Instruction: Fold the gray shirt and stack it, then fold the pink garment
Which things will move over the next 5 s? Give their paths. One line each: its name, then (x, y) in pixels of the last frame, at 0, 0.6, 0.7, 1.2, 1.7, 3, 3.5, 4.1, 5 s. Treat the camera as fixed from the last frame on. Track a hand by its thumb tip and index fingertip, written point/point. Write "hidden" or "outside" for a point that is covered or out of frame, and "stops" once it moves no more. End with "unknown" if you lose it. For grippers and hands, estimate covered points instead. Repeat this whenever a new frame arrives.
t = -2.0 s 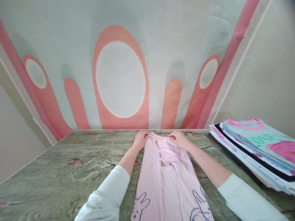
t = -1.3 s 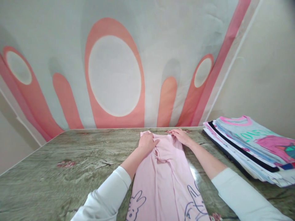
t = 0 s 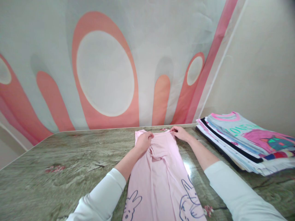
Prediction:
pink shirt with bunny print: (161, 168) (163, 167) (163, 167) (163, 167) (168, 165) (172, 168) (173, 170) (173, 168) (175, 171)
left hand: (150, 138)/(154, 138) (163, 147)/(165, 141) (162, 148)/(164, 141) (159, 146)/(161, 139) (154, 142)/(155, 138) (165, 150)/(167, 149) (164, 149)/(165, 148) (170, 148)/(171, 149) (177, 159)/(182, 153)
right hand: (172, 133)/(171, 133) (173, 131)/(172, 129) (173, 130)/(171, 129) (163, 140)/(161, 136) (162, 138)/(158, 131) (174, 158)/(173, 156) (184, 168)/(184, 171) (182, 167)/(183, 170) (194, 171)/(188, 173)

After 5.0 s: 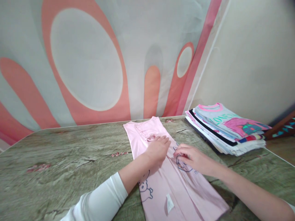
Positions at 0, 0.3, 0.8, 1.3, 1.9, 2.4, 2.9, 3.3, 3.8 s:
pink shirt with bunny print: (163, 159) (162, 159) (159, 159) (159, 158) (154, 157) (144, 148) (143, 149) (143, 150) (145, 148)
left hand: (166, 148)/(171, 143) (168, 149)/(170, 142) (163, 149)/(168, 141) (182, 166)/(181, 154) (172, 175)/(171, 155) (130, 159)/(134, 151) (113, 173)/(112, 168) (111, 175)/(112, 170) (108, 171)/(111, 164)
right hand: (179, 158)/(175, 159) (179, 183)/(171, 180) (181, 191)/(172, 184) (175, 135)/(169, 131) (166, 131)/(164, 127) (174, 142)/(180, 145) (167, 128)/(168, 127) (169, 127)/(170, 125) (168, 127)/(170, 127)

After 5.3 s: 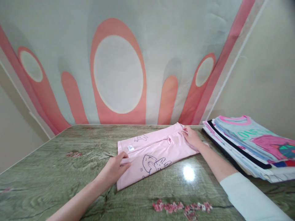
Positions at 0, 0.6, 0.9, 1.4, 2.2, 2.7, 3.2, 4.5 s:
left hand: (128, 164)/(128, 161) (166, 164)/(170, 156) (168, 166)/(171, 154) unknown
right hand: (183, 132)/(183, 130) (183, 132)/(185, 129) (193, 133)/(194, 135) (203, 144)/(205, 144) (205, 143)/(205, 142) (180, 176)/(173, 162) (196, 159)/(191, 151) (187, 151)/(190, 149)

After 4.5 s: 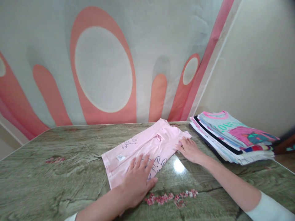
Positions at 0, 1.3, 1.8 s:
pink shirt with bunny print: (145, 152) (151, 160) (151, 160)
left hand: (158, 179)/(156, 162) (148, 144)/(149, 144) (152, 144)/(152, 144)
right hand: (177, 146)/(179, 143) (158, 149)/(156, 150) (155, 153)/(156, 153)

